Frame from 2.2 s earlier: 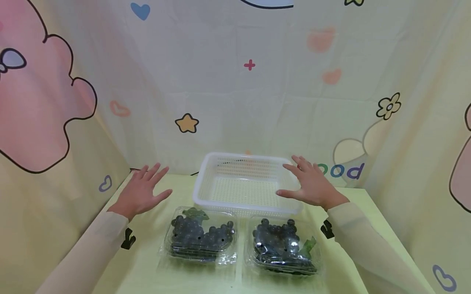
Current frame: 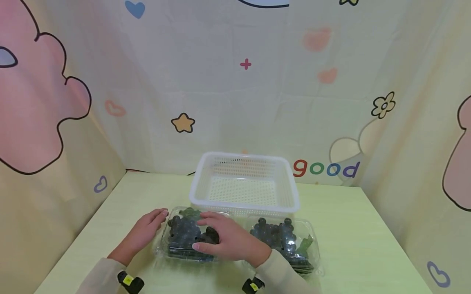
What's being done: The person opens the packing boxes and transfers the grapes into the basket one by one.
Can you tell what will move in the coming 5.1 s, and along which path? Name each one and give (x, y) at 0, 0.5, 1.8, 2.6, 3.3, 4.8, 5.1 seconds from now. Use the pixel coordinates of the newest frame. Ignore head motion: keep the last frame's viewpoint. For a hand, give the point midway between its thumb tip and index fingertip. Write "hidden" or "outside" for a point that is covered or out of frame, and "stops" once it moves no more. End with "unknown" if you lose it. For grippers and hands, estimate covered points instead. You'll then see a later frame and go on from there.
left hand: (175, 206) (176, 209) (175, 216) (176, 220) (175, 221) stops
right hand: (201, 227) (198, 235) (194, 240) (186, 241) (176, 242) stops

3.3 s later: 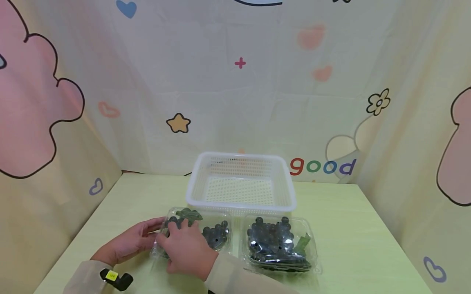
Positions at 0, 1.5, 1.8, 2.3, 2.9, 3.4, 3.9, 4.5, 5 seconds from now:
right hand: (173, 243) (172, 244) (172, 241) (173, 240) (189, 239) (213, 240) stops

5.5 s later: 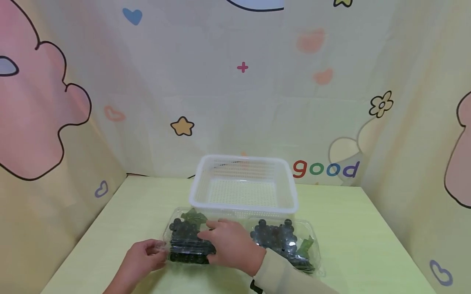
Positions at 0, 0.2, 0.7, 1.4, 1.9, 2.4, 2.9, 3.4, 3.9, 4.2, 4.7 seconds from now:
clear plastic clamshell box: (200, 237) (197, 236) (183, 234) (176, 227) (171, 225) (169, 226) (167, 227) (161, 229) (160, 233) (158, 238) (158, 246)
bunch of dark grapes: (197, 238) (192, 239) (178, 239) (168, 235) (162, 231) (161, 231) (160, 233) (150, 234) (142, 238) (137, 242) (134, 247)
left hand: (174, 242) (171, 241) (159, 232) (153, 217) (152, 208) (138, 220) (144, 228) (137, 223) (133, 221) (132, 224) (130, 225)
right hand: (208, 241) (207, 238) (195, 226) (185, 209) (186, 197) (179, 190) (179, 197) (189, 195) (201, 207) (204, 217) (211, 232)

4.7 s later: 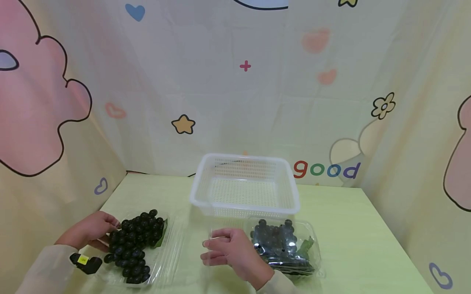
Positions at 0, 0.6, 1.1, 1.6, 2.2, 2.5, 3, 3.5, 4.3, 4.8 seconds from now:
clear plastic clamshell box: (158, 244) (161, 246) (163, 244) (162, 247) (162, 247) (163, 247) (163, 247) (172, 248) (183, 250) (185, 250)
bunch of dark grapes: (133, 245) (134, 243) (136, 238) (137, 238) (137, 237) (137, 237) (139, 238) (146, 239) (159, 240) (161, 240)
left hand: (129, 223) (131, 222) (133, 215) (133, 215) (134, 215) (135, 215) (136, 215) (141, 217) (151, 220) (153, 220)
right hand: (211, 231) (215, 242) (214, 242) (218, 245) (199, 232) (181, 229) (174, 234) (181, 236) (194, 237) (196, 235)

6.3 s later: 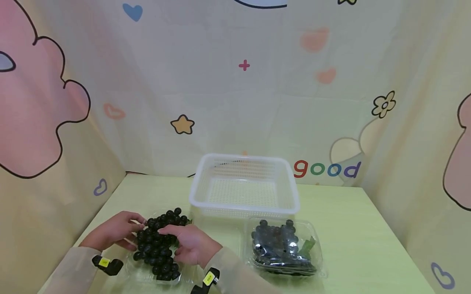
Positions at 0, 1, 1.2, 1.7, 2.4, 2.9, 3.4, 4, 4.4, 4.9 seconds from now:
bunch of dark grapes: (160, 242) (160, 242) (160, 241) (157, 241) (157, 241) (157, 241) (157, 239) (157, 233) (156, 232) (161, 219)
right hand: (176, 224) (171, 224) (168, 224) (160, 222) (161, 224) (161, 223) (153, 219) (153, 215) (153, 211) (161, 203)

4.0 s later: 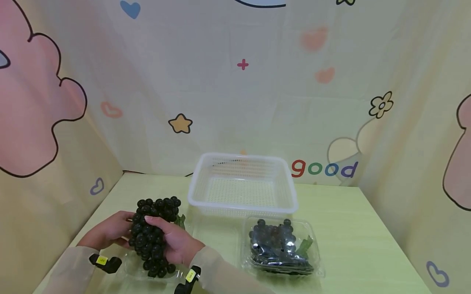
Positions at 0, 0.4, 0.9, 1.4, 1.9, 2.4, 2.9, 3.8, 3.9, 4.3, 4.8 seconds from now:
bunch of dark grapes: (154, 233) (153, 231) (158, 219) (177, 192) (203, 169) (218, 165) (225, 169) (225, 182) (225, 183) (222, 184) (220, 185)
right hand: (151, 214) (151, 211) (158, 203) (177, 177) (202, 156) (215, 151) (218, 157) (225, 170) (224, 171) (224, 176) (225, 177)

